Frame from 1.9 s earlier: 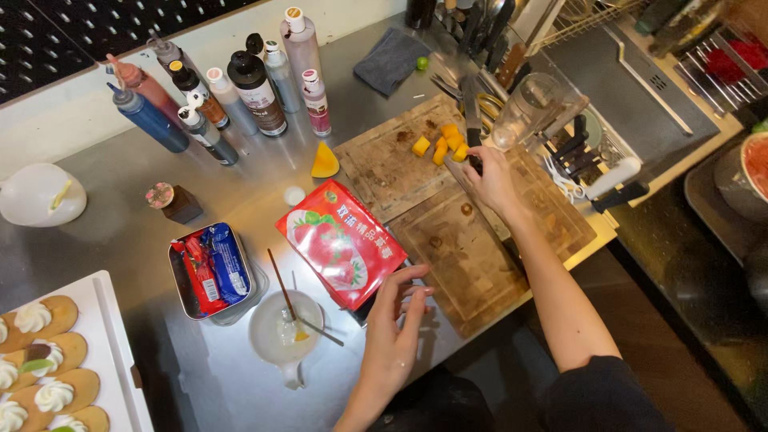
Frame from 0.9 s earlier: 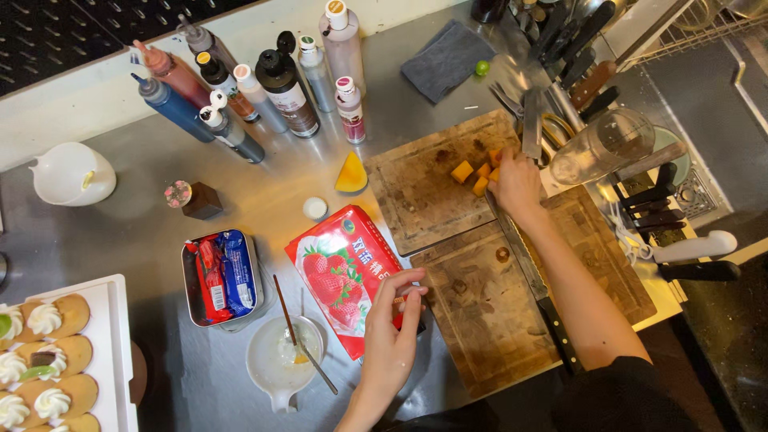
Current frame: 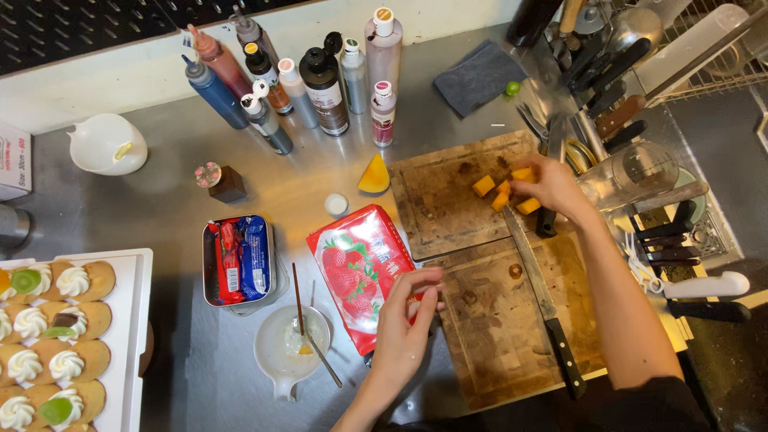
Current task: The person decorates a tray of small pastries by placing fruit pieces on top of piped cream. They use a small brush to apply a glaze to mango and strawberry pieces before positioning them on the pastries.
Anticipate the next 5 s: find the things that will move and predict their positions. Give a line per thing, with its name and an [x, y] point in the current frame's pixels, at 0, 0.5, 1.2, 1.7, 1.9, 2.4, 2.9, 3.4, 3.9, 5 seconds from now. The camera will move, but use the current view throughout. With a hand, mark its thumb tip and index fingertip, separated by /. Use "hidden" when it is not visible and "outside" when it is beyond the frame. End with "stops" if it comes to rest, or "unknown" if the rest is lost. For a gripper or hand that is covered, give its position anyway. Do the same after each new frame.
wooden-handled glaze brush: [299, 306] [299, 306] [276, 325] [251, 431] outside outside outside outside [285, 328] [192, 376]
mango cube: [523, 174] [332, 304] outside outside outside outside outside outside outside outside
left hand: [435, 288]/[440, 273] [331, 339]/[303, 308] outside outside outside outside outside outside outside outside
right hand: [510, 185]/[516, 169] [353, 322]/[325, 298] [277, 331]/[299, 319] outside outside outside outside outside [258, 339]/[285, 328] outside

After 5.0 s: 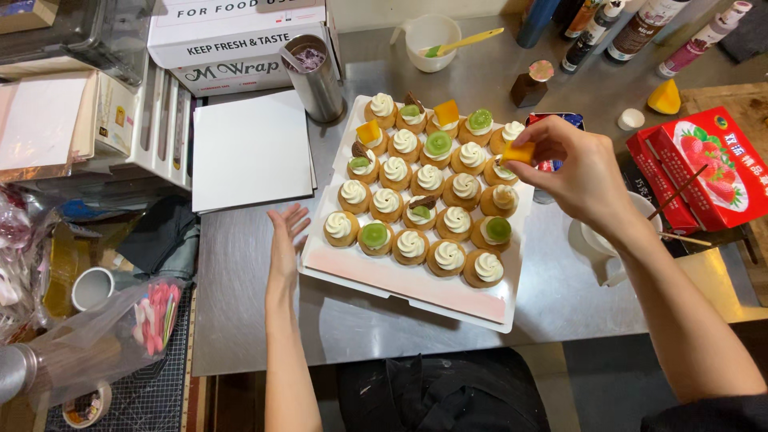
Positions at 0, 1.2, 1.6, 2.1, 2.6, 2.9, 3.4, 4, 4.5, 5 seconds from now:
wooden-handled glaze brush: [672, 197] [672, 197] [672, 197] [672, 197] [672, 197] [672, 197] [672, 197] [672, 197] [672, 197] [650, 201]
mango cube: [518, 152] [385, 171] [377, 172] stops
mango cube: outside outside outside outside outside outside outside outside [683, 179] [620, 219]
left hand: [267, 213]/[296, 204] [287, 237]/[310, 226] [286, 249]/[310, 234] [584, 293]/[594, 267] outside outside outside outside [649, 187]/[651, 172] [585, 221]/[599, 208]
right hand: [510, 164]/[523, 142] [388, 177]/[384, 164] [380, 174]/[368, 148] outside outside [755, 145]/[759, 137] [761, 130]/outside outside outside [629, 186]/[647, 197]

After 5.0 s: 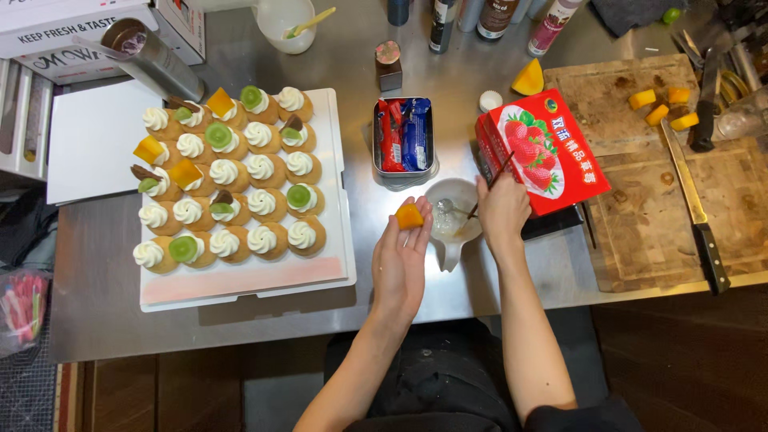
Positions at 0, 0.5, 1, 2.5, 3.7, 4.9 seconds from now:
wooden-handled glaze brush: [486, 192] [477, 218] [495, 256] [487, 220] [474, 240] [474, 240]
mango cube: [409, 216] [399, 226] [418, 216] [347, 228] [217, 140] [238, 164]
left hand: [391, 217]/[414, 202] [379, 227]/[404, 211] [398, 218]/[424, 196] [326, 229]/[354, 197] outside [70, 263]/[104, 237]
right hand: [477, 175]/[498, 186] [480, 204]/[477, 211] [513, 245]/[503, 244] [490, 207]/[500, 219] [238, 152]/[230, 125] [255, 169]/[245, 154]

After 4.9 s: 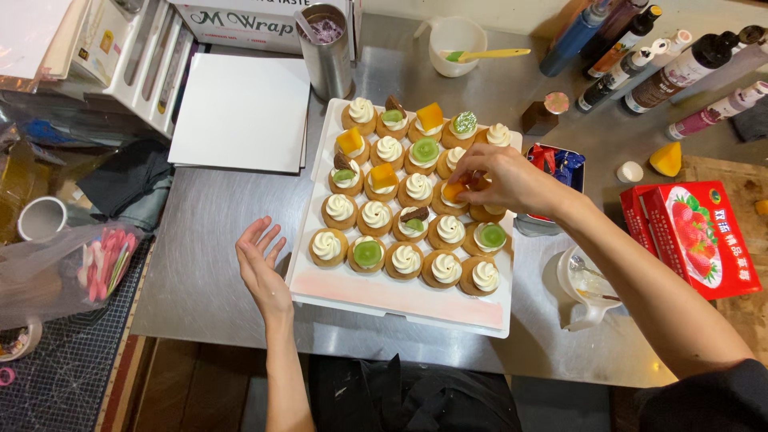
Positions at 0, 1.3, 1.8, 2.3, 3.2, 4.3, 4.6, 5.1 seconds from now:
wooden-handled glaze brush: [608, 298] [608, 298] [608, 298] [608, 298] [608, 298] [653, 314] [725, 389] [739, 390]
mango cube: outside outside outside outside outside [616, 357] [581, 362] [578, 375]
left hand: [242, 243]/[263, 222] outside outside outside outside [582, 342]/[580, 313] [555, 340]/[552, 302] [549, 343]/[547, 302]
right hand: [460, 199]/[453, 182] outside [744, 239]/[758, 233] [725, 241]/[731, 233] outside [666, 309]/[638, 307] [766, 414]/[698, 381] [752, 387]/[685, 362]

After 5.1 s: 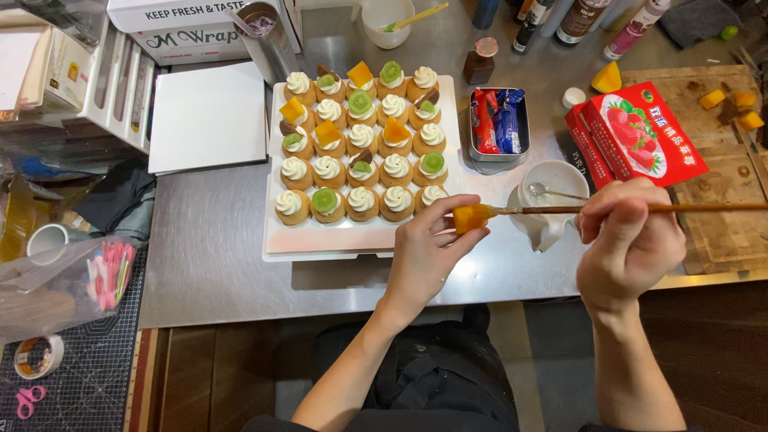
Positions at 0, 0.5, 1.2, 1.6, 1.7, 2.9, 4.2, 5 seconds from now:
wooden-handled glaze brush: [624, 209] [622, 210] [660, 161] [555, 171] stops
mango cube: [469, 218] [470, 206] [503, 185] [437, 177] [416, 172] [328, 189] [372, 109] [405, 185]
left hand: [484, 233]/[476, 199] [487, 223]/[477, 182] [506, 192]/[496, 164] [436, 185]/[426, 156] [415, 182]/[405, 153] [325, 205]/[324, 166] [247, 211]/[258, 194] [234, 215]/[251, 196]
right hand: [626, 198]/[588, 207] [616, 193]/[579, 208] [664, 149]/[634, 169] [545, 141]/[550, 141] [488, 164]/[482, 146] [340, 206]/[336, 178] [381, 124]/[380, 98] [419, 199]/[411, 177]

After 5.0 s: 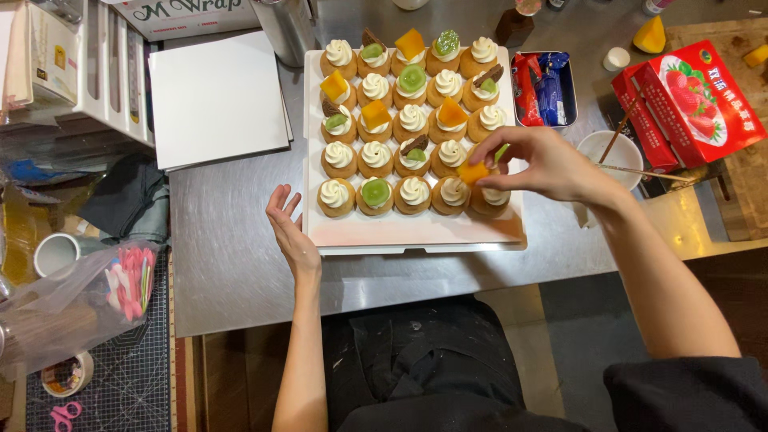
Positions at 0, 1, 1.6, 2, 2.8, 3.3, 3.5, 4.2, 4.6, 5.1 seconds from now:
mango cube: [473, 172] [446, 164] [425, 177] [426, 173] [417, 180] [413, 182] [409, 188] hidden hidden hidden
mango cube: hidden hidden hidden hidden hidden hidden hidden outside [763, 98] outside
left hand: [273, 212]/[282, 188] [283, 215]/[293, 191] [284, 217]/[292, 192] [285, 215]/[293, 191] [277, 212]/[289, 188] [276, 215]/[287, 192] [260, 234]/[266, 209] outside outside outside
right hand: [487, 186]/[475, 162] [458, 178]/[449, 156] [440, 187]/[425, 166] [440, 184]/[425, 162] [430, 188]/[419, 170] [424, 191]/[407, 161] [540, 127]/[527, 107] outside [756, 105]/[764, 90] outside

